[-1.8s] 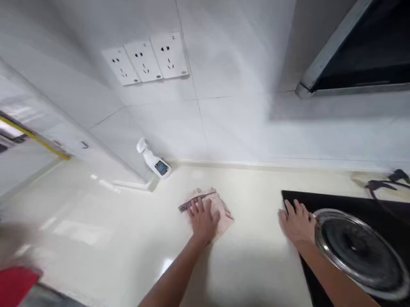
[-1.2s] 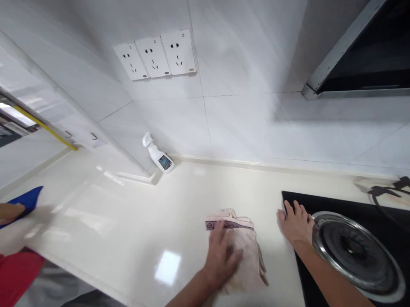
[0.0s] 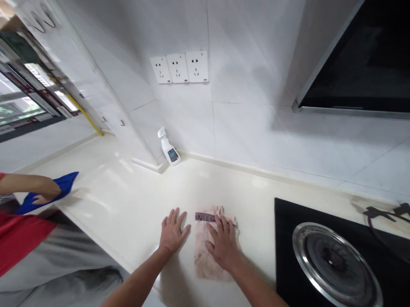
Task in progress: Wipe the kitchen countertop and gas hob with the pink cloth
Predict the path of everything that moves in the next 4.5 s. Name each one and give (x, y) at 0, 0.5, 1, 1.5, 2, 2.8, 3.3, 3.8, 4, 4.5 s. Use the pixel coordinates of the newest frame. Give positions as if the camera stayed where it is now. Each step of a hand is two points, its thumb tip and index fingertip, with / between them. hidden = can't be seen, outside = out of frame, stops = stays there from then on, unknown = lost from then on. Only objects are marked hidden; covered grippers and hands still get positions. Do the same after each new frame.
pink cloth with purple band: (216, 243) (233, 260) (257, 205) (223, 262) (217, 220) (282, 209) (276, 230) (280, 272) (277, 246) (272, 211)
right hand: (206, 241)/(207, 224) (234, 263)/(229, 249) (252, 212)/(256, 204) (216, 284)/(215, 252) (212, 219)/(212, 206) (277, 200)/(279, 197) (269, 231)/(272, 220) (274, 279)/(271, 260) (274, 245)/(274, 231) (267, 210)/(270, 201)

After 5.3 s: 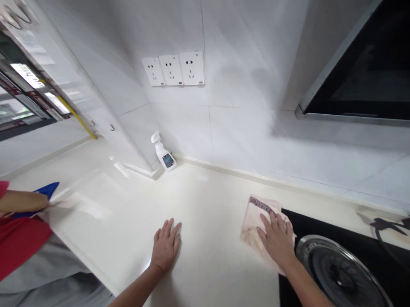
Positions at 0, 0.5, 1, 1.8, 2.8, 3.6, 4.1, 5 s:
pink cloth with purple band: (266, 232) (259, 210) (245, 270) (212, 212) (249, 248) (199, 266) (231, 211) (209, 239)
right hand: (261, 229)/(262, 216) (251, 210)/(255, 200) (239, 284)/(237, 261) (204, 214)/(208, 201) (243, 256)/(245, 238) (200, 280)/(194, 256) (226, 212)/(227, 202) (205, 244)/(203, 227)

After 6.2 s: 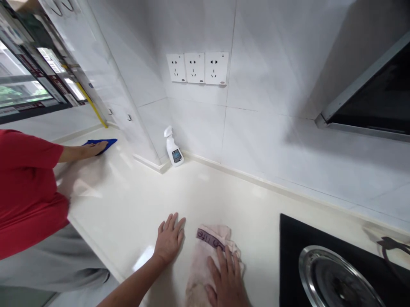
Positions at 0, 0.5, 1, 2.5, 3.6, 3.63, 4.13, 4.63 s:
pink cloth with purple band: (213, 267) (220, 219) (259, 216) (248, 202) (204, 260) (204, 260) (204, 260) (208, 255)
left hand: (180, 231)/(184, 220) (179, 231)/(184, 221) (179, 231)/(184, 220) (180, 232)/(183, 220) (180, 230)/(184, 218) (180, 230)/(184, 218) (180, 231)/(183, 220) (211, 284)/(219, 259)
right hand: (211, 284)/(208, 258) (217, 220)/(216, 208) (255, 217)/(258, 208) (245, 202)/(246, 194) (252, 242)/(252, 232) (259, 239)/(260, 231) (269, 241)/(281, 232) (273, 244)/(284, 235)

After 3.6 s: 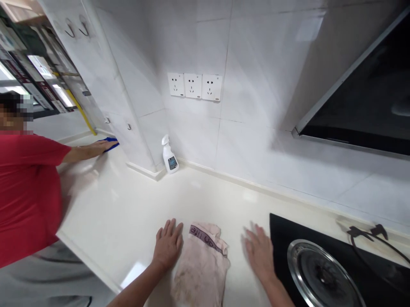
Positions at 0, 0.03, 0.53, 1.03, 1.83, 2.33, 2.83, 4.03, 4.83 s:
pink cloth with purple band: (202, 266) (202, 266) (202, 266) (206, 258) (168, 211) (162, 214) (154, 217) (149, 228) (209, 189)
left hand: (178, 236)/(181, 224) (178, 236)/(181, 224) (178, 236)/(180, 226) (211, 287)/(217, 261) (182, 215)/(178, 207) unknown
right hand: (247, 241)/(246, 232) (253, 239)/(253, 231) (262, 240)/(272, 231) (266, 243)/(275, 234) (264, 241)/(272, 233) stops

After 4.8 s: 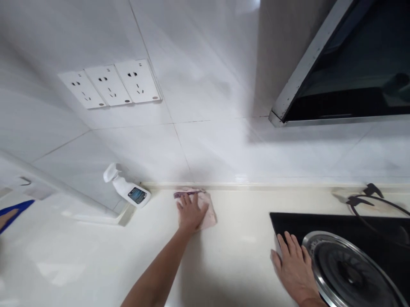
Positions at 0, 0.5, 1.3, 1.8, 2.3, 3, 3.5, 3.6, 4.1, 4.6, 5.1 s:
pink cloth with purple band: (196, 210) (254, 260) (174, 222) outside (157, 260) (202, 211) (258, 238) (263, 260) outside (253, 250) (187, 227)
left hand: (206, 204)/(195, 194) (276, 293)/(268, 250) (184, 219)/(179, 207) outside/(108, 291) unknown

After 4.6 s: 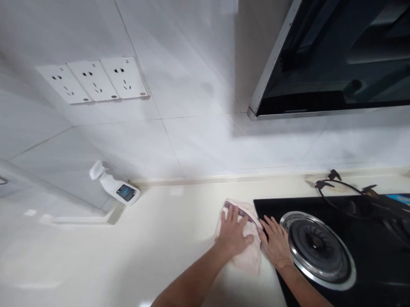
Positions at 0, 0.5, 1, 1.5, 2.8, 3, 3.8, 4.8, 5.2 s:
pink cloth with purple band: (239, 235) (178, 221) (181, 245) (234, 292) outside outside (210, 304) (235, 272) (233, 272)
left hand: (254, 238)/(247, 216) (185, 211)/(178, 203) (190, 235)/(180, 224) outside/(241, 281) outside/(81, 306) outside (219, 304)/(213, 273) (175, 267)/(167, 253) (174, 268)/(167, 254)
right hand: (259, 231)/(259, 221) (259, 232)/(260, 221) (258, 232)/(261, 221) (261, 232)/(262, 222) (262, 233)/(263, 223) (262, 233)/(263, 222) (260, 231)/(261, 221) (262, 231)/(260, 220) (223, 285)/(220, 255)

